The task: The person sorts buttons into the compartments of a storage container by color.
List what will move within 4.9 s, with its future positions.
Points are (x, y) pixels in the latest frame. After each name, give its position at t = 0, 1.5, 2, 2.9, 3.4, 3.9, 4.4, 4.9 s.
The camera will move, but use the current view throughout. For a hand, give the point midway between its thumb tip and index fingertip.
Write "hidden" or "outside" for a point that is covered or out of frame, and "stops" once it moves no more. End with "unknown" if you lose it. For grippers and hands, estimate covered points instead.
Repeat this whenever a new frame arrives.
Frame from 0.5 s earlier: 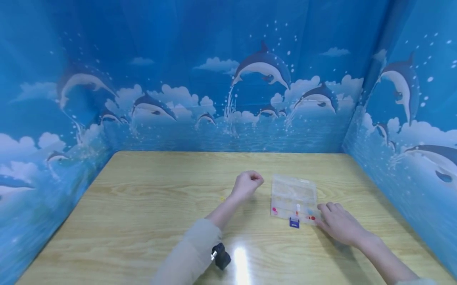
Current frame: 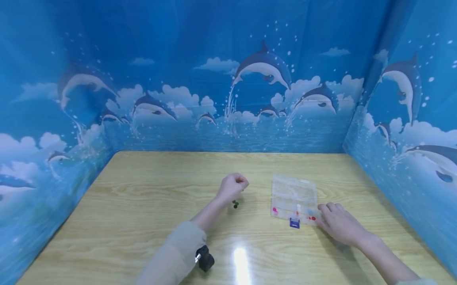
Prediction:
green button: (234, 202) (234, 202) (234, 201) (234, 201) (232, 197) (234, 193) (249, 189) (262, 192)
left hand: (247, 184) (232, 199) (233, 201) (232, 201) (230, 197) (233, 193) (247, 189) (260, 192)

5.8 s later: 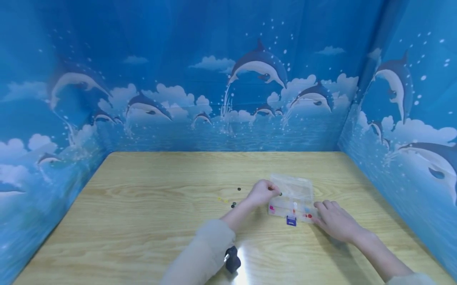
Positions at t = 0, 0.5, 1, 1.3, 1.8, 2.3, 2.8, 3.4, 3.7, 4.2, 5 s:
green button: (281, 194) (285, 196) (287, 198) (285, 206) stops
left hand: (279, 194) (283, 196) (286, 197) (287, 197) (282, 194) (267, 190) (249, 184) (235, 191) (232, 198) (232, 202) (233, 204)

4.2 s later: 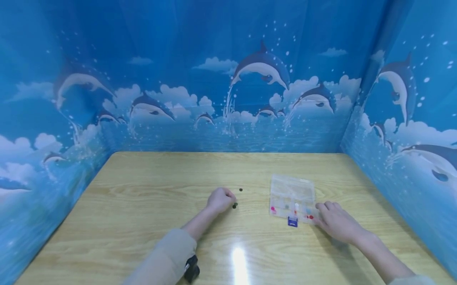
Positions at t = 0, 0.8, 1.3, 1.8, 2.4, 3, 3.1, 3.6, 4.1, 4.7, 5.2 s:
green button: (236, 203) (236, 204) (236, 203) (242, 194) (264, 194) (273, 193) (275, 194) (284, 196) (287, 199) (285, 200) (283, 201)
left hand: (234, 202) (235, 205) (236, 201) (242, 195) (263, 194) (272, 193) (274, 194) (282, 196) (287, 200) (286, 199) (280, 194)

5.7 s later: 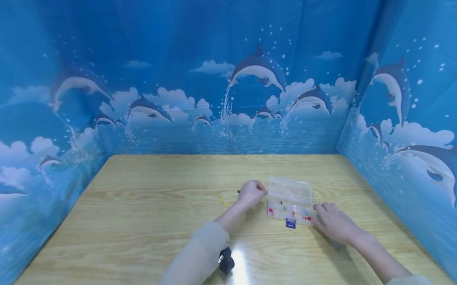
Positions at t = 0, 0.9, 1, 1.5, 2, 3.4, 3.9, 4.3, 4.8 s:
black button: (239, 192) (239, 192) (239, 192) (239, 192) (239, 193) (239, 192) (240, 190) (246, 190) (254, 193)
left hand: (265, 193) (243, 189) (242, 188) (238, 191) (237, 191) (237, 194) (237, 191) (244, 190) (253, 193)

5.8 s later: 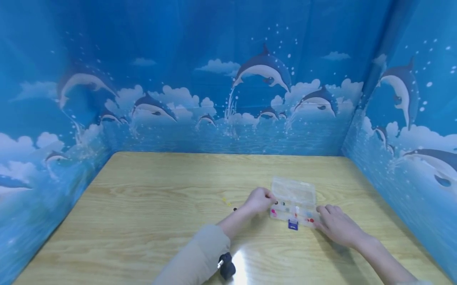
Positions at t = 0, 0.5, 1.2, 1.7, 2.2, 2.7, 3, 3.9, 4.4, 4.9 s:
black button: (276, 203) (286, 205) (291, 208) (285, 213) stops
left hand: (275, 202) (284, 205) (289, 209) (283, 202) (269, 196) (255, 193) (248, 192) (234, 203) (235, 208) (235, 210)

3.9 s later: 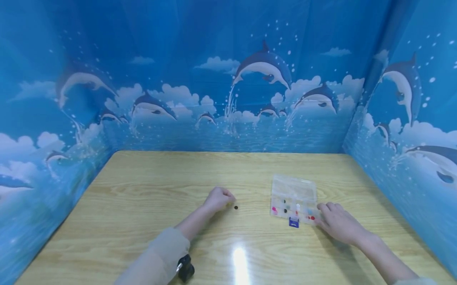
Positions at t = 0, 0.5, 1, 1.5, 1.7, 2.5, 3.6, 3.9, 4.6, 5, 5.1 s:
black button: (236, 207) (236, 207) (237, 208) (236, 207) (235, 205) (250, 200) (278, 201) (285, 203) (291, 207) (285, 210) (285, 210)
left hand: (234, 201) (235, 206) (236, 209) (235, 207) (234, 205) (249, 199) (277, 201) (284, 203) (289, 208) (288, 206) (287, 204)

